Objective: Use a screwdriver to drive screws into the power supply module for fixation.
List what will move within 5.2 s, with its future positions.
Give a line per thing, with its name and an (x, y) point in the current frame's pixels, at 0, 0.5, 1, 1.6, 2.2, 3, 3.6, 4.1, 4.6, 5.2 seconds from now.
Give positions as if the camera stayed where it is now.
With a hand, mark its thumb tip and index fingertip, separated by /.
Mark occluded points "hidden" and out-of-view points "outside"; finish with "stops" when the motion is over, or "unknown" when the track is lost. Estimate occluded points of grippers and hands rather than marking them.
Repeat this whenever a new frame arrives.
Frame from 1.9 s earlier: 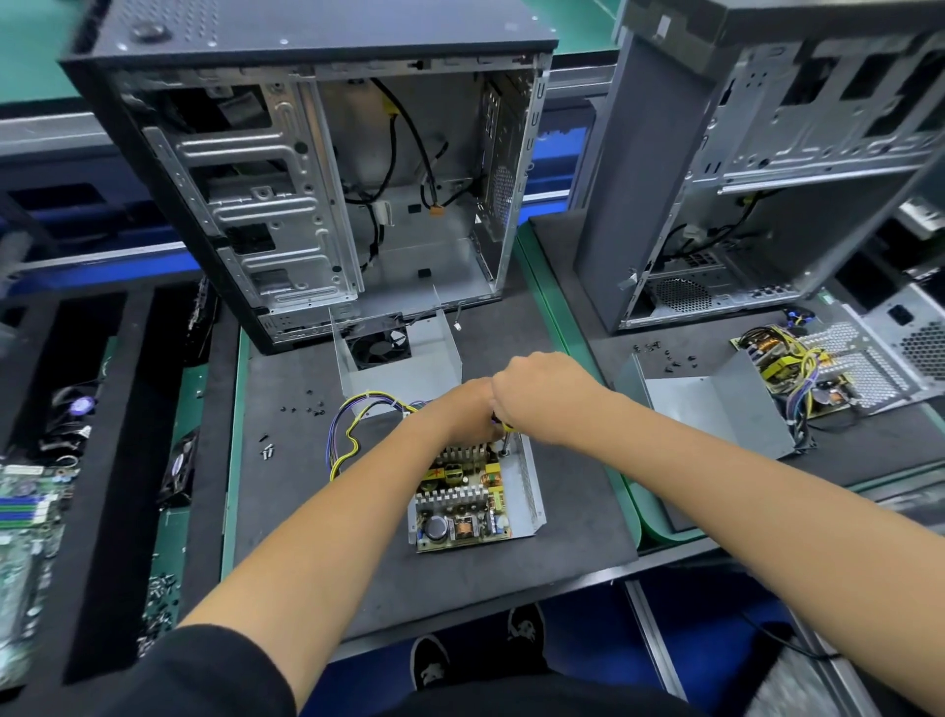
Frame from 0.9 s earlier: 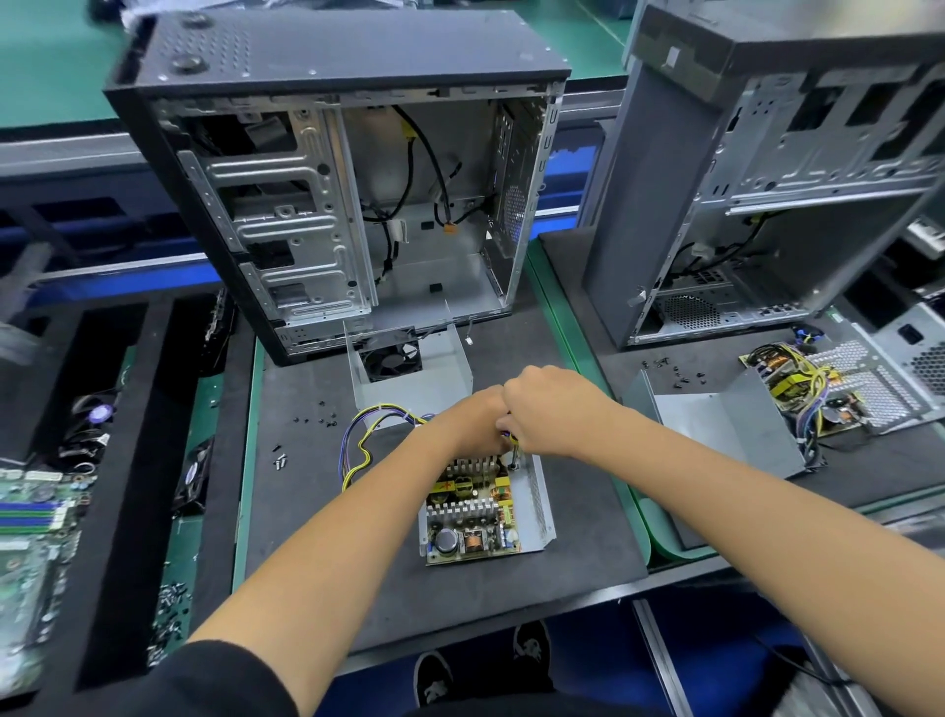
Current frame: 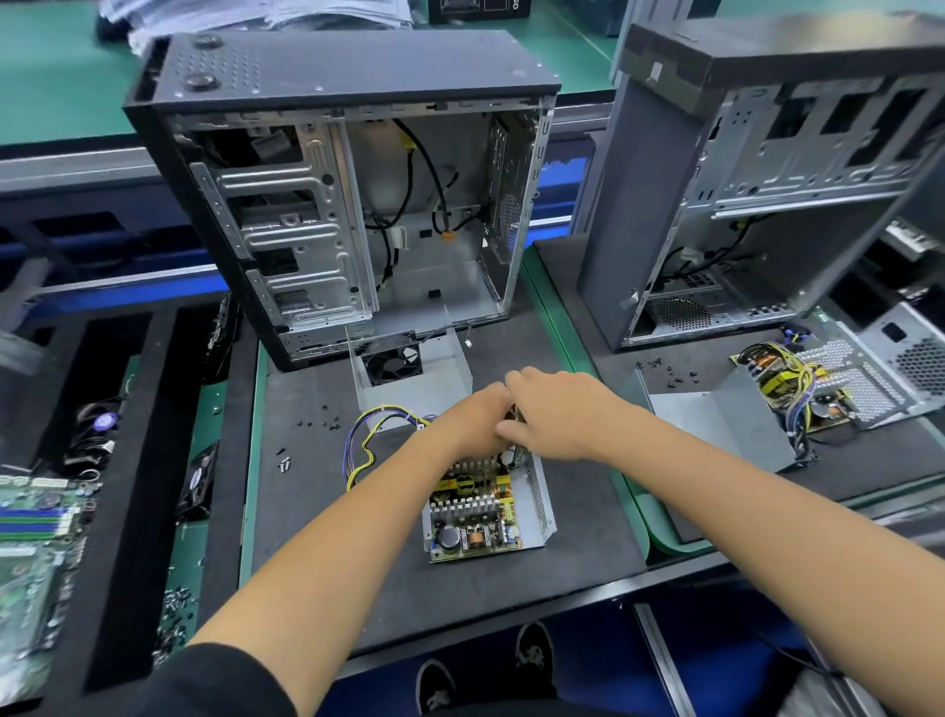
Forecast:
yellow and black screwdriver: (513, 424) (514, 417) (528, 389) (533, 392) (505, 363) (355, 358) (363, 342) (414, 299) (460, 312) (518, 308)
small black screw: hidden hidden hidden hidden hidden hidden hidden (383, 349) (421, 361) (473, 364)
left hand: (504, 427)/(516, 421) (498, 432)/(492, 433) (504, 458)/(501, 455) (518, 453)/(508, 431) (507, 422)/(512, 420) (294, 407)/(306, 405) (317, 381)/(320, 381) (384, 365)/(387, 357) (421, 369)/(421, 364) (472, 371)/(477, 358)
right hand: (499, 417)/(522, 401) (501, 409)/(531, 406) (519, 393)/(533, 388) (520, 394)/(538, 389) (481, 363)/(517, 363) (323, 334)/(363, 362) (339, 309)/(369, 341) (400, 273)/(422, 301) (449, 287)/(462, 309) (506, 281)/(515, 305)

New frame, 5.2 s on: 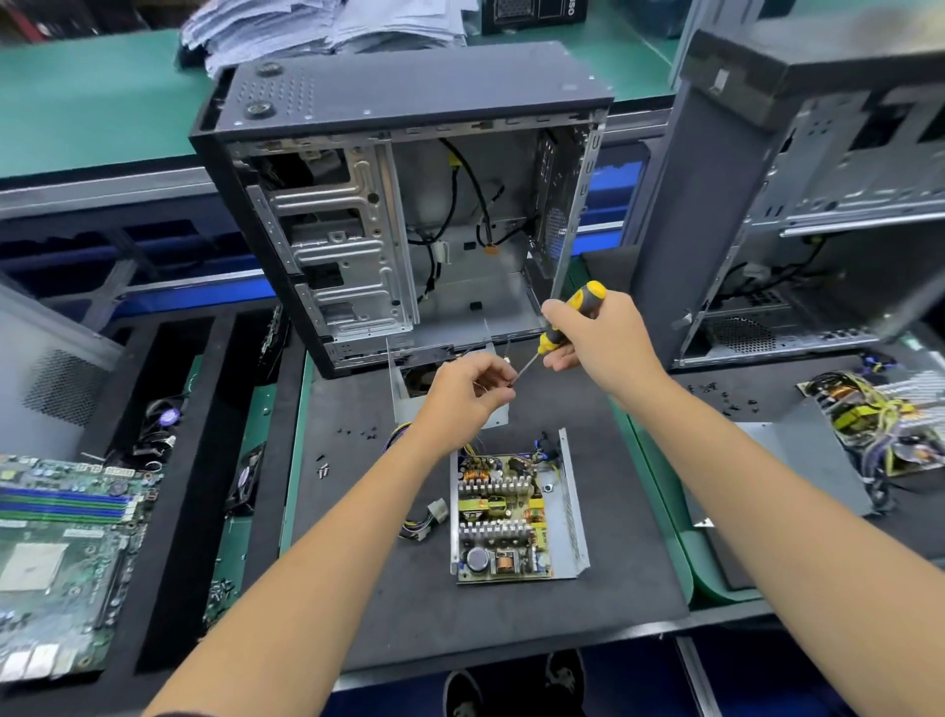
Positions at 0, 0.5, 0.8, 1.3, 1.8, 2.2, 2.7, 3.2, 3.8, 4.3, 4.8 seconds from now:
yellow and black screwdriver: (558, 331) (611, 329) (616, 335) (622, 346) (617, 337) (590, 327) (586, 327) (581, 324) (587, 345) (577, 358) (588, 351)
power supply module with circuit board and wires: (515, 512) (515, 512) (522, 517) (523, 516) (521, 517) (501, 490) (500, 492) (495, 476) (492, 466) stops
small black screw: (509, 384) (567, 377) (579, 382) (585, 394) (577, 390) (549, 382) (544, 384) (542, 382) (555, 413) stops
left hand: (509, 391)/(515, 379) (540, 390)/(524, 393) (593, 461)/(546, 424) (584, 473)/(560, 458) (564, 489)/(555, 474) (526, 462)/(544, 448) (525, 462)/(535, 456) (514, 444)/(537, 431) (508, 422)/(527, 413) (513, 423)/(527, 409) (513, 418)/(545, 390)
right hand: (547, 303)/(556, 328) (607, 302)/(626, 324) (612, 309)/(632, 330) (615, 319)/(635, 342) (612, 315)/(633, 336) (583, 300)/(606, 321) (577, 299)/(594, 321) (570, 298)/(587, 318) (575, 322)/(594, 338) (561, 335)/(582, 348) (572, 325)/(589, 343)

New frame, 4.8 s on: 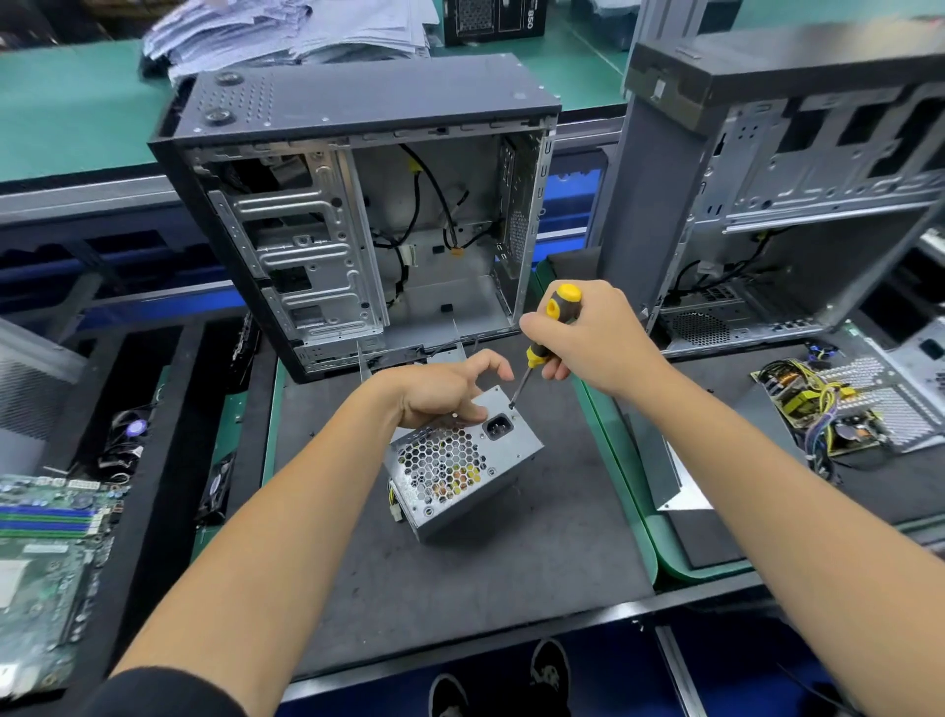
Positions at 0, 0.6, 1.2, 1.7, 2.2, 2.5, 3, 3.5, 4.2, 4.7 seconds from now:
left hand: (479, 412)/(509, 383) (512, 416)/(518, 410) (508, 405)/(516, 410) (512, 404)/(513, 411) (513, 407)/(511, 406) (514, 407)/(510, 407) (519, 416)/(514, 409) (515, 414)/(511, 411) (507, 424)/(516, 408) (504, 417)/(516, 395)
right hand: (527, 318)/(544, 334) (526, 318)/(540, 336) (531, 314)/(547, 330) (528, 311)/(544, 328) (536, 316)/(551, 331) (528, 316)/(546, 333) (547, 317)/(563, 333) (545, 321)/(560, 337) (539, 329)/(556, 341) (533, 332)/(546, 346)

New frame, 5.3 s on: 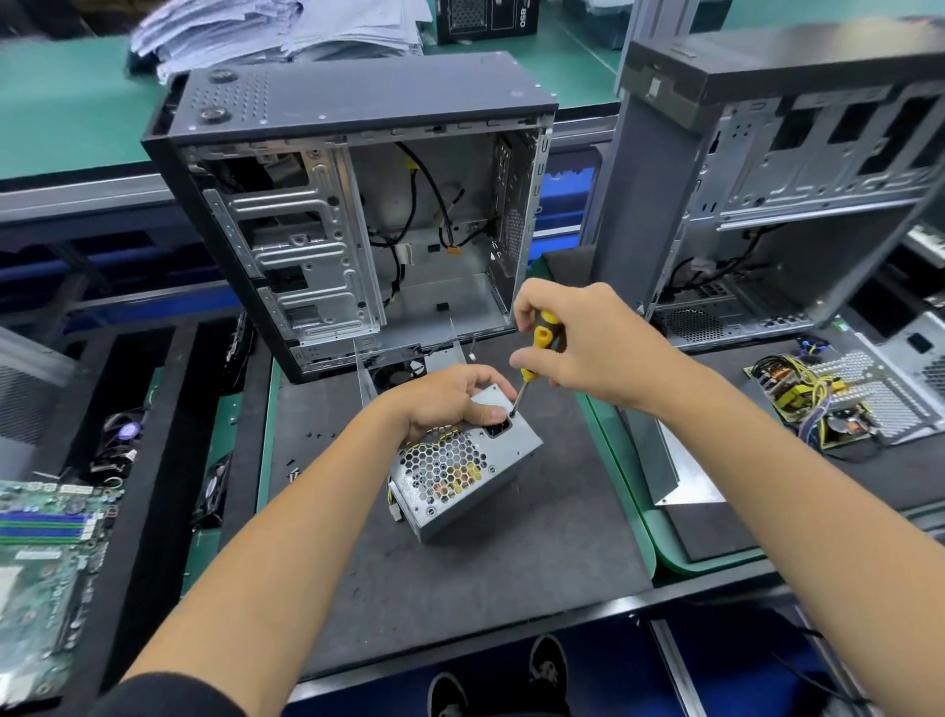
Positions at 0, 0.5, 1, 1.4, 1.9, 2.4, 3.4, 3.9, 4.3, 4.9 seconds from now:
yellow and black screwdriver: (534, 359) (527, 370) (526, 367) (527, 377) (529, 370) (529, 370) (531, 366) (527, 362) stops
left hand: (503, 414)/(513, 397) (503, 409)/(509, 398) (509, 405)/(513, 399) (498, 417)/(509, 393) (500, 413)/(505, 389) (501, 411)/(504, 386) (500, 409)/(499, 385) (498, 408)/(492, 385) (485, 401)/(487, 381) (485, 400)/(485, 382)
right hand: (509, 354)/(528, 335) (523, 355)/(526, 359) (515, 349)/(523, 352) (499, 338)/(539, 340) (513, 337)/(543, 335) (504, 321)/(544, 335) (511, 323)/(551, 332) (520, 352)/(522, 342) (520, 345)/(524, 340) (511, 327)/(541, 327)

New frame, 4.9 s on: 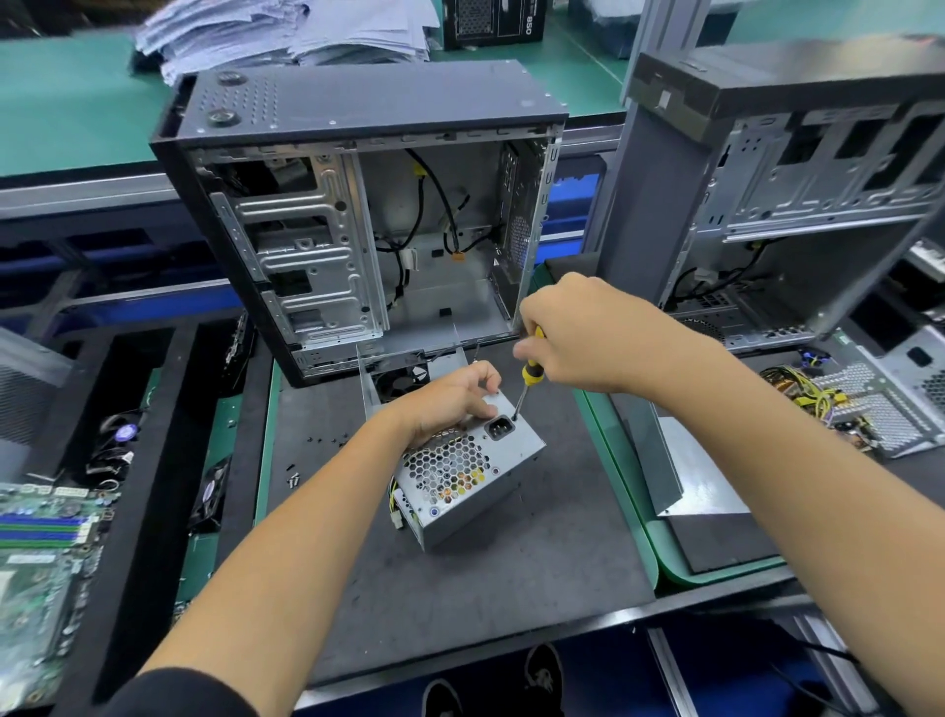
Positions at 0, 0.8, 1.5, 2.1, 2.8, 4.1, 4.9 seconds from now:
yellow and black screwdriver: (533, 370) (526, 372) (531, 372) (534, 366) (530, 371) (462, 404) (454, 400)
left hand: (489, 409)/(490, 391) (488, 409)/(491, 392) (488, 411)/(490, 394) (488, 409)/(490, 393) (514, 440)/(497, 396) (288, 419)/(297, 422) (305, 441)/(311, 440)
right hand: (519, 337)/(550, 338) (543, 360)/(517, 347) (502, 322)/(554, 340) (521, 338)/(550, 338) (525, 356)/(522, 352) (465, 424)/(474, 406) (471, 410)/(464, 399)

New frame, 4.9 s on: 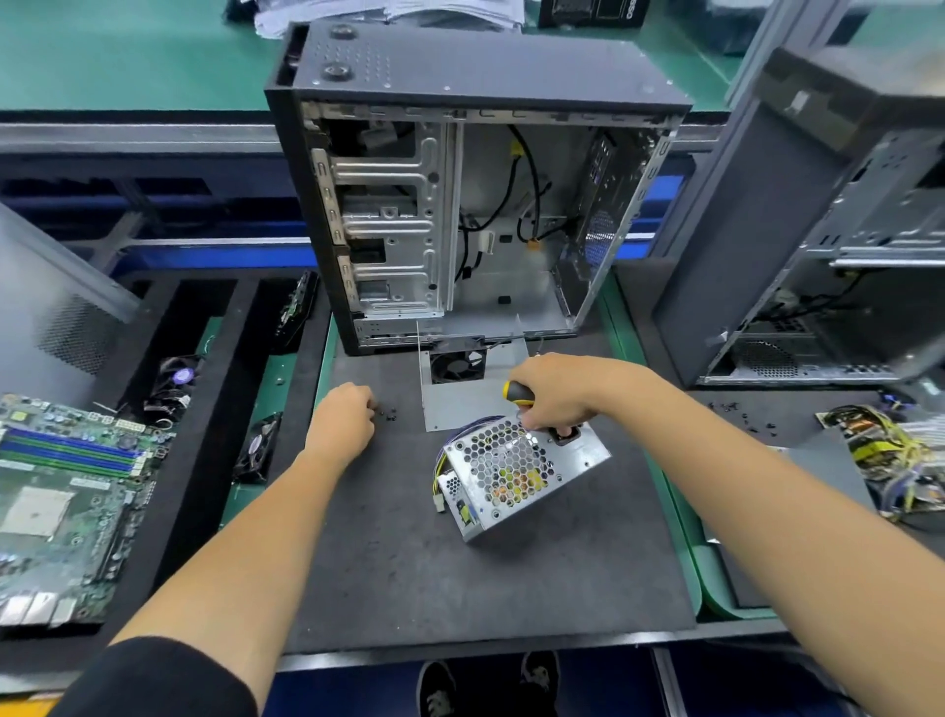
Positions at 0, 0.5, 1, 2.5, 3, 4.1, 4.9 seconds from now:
yellow and black screwdriver: (523, 392) (530, 387) (606, 358) (591, 310) (594, 315) (592, 372) (579, 387)
power supply module with circuit board and wires: (518, 472) (522, 472) (537, 470) (537, 470) (537, 470) (531, 474) (529, 469)
small black screw: hidden hidden (548, 360) (559, 384) (561, 388) (558, 443) (565, 443)
left hand: (357, 409)/(362, 410) (484, 329)/(492, 334) (534, 375)/(552, 369) (567, 389)/(557, 391) (561, 389)/(568, 382) (535, 387)/(538, 399) (533, 413)/(545, 388)
right hand: (538, 405)/(536, 393) (531, 409)/(540, 396) (550, 318)/(570, 331) (574, 260)/(603, 286) (574, 276)/(603, 292) (575, 334)/(618, 347) (552, 378)/(570, 375)

